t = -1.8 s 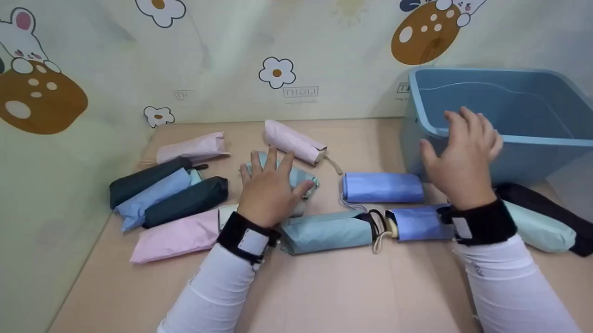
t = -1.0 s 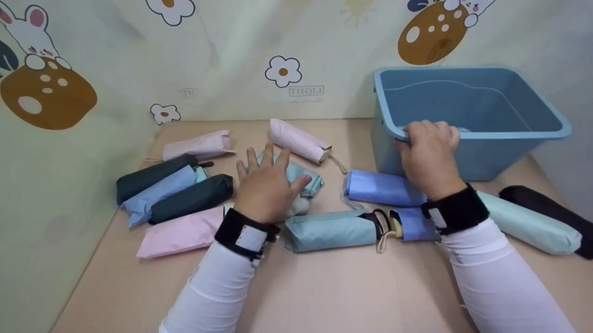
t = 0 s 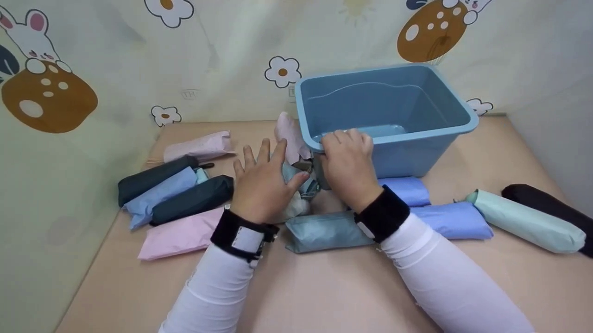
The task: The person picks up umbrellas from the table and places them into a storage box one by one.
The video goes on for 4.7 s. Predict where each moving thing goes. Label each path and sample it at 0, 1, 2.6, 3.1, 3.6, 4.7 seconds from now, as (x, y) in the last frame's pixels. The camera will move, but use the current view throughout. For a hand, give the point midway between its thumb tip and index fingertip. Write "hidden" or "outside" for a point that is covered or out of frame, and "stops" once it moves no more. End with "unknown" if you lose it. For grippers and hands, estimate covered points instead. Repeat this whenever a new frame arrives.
blue plastic storage box: (383, 123) (376, 123) (370, 124) stops
black folded umbrella: (553, 211) (553, 211) (548, 209) (543, 189) (467, 87) (395, 119)
left hand: (293, 158) (318, 144) (329, 151) stops
right hand: (319, 153) (344, 136) (545, 210) (546, 194) (472, 100) (395, 125)

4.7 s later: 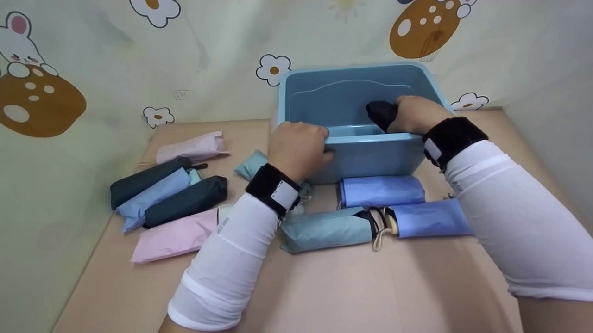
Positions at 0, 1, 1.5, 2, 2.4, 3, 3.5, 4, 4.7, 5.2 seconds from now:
black folded umbrella: (387, 117) (390, 119) (389, 128) stops
right hand: (388, 122) (392, 118) (395, 133) (399, 130) (397, 121) (420, 106) (475, 133) (469, 181) (469, 200) (468, 200)

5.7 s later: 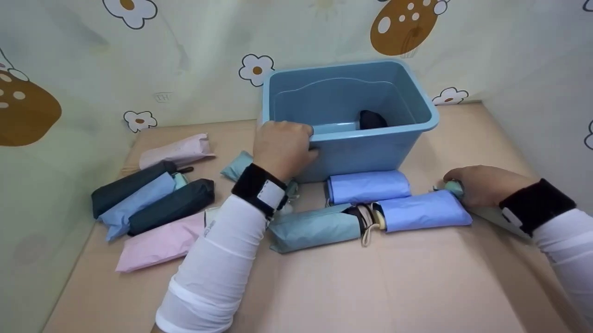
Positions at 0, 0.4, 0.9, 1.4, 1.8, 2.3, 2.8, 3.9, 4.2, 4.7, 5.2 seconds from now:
mint green folded umbrella: (490, 209) (490, 209) (497, 191) (489, 120) (475, 57) (376, 84) (359, 113) (354, 123) (352, 123) stops
right hand: (451, 193) (448, 195) (463, 163) (509, 95) (505, 45) (396, 79) (374, 103) (363, 121) (361, 123) (360, 129) (361, 133)

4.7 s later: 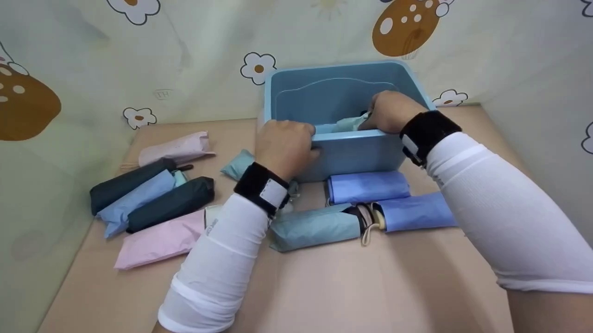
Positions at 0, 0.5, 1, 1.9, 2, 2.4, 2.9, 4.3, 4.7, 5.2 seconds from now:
right hand: (362, 128) (362, 133) (365, 133) (367, 134) (370, 133) (373, 133) (371, 131) (366, 109) stops

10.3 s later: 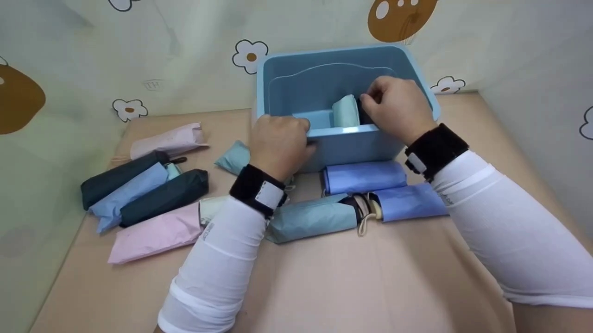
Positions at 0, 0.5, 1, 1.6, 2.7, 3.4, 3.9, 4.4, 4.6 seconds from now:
blue umbrella with cream handle: (416, 203) (416, 203) (416, 203) (410, 200) (366, 108) stops
blue umbrella with blue strap: (364, 178) (364, 178) (364, 178) (364, 178) (364, 178) (364, 178) (365, 182) (375, 100) (373, 60)
right hand: (362, 101) (366, 100) (445, 118) (422, 199) (372, 106) (365, 176) (372, 182) (378, 117) (377, 83)

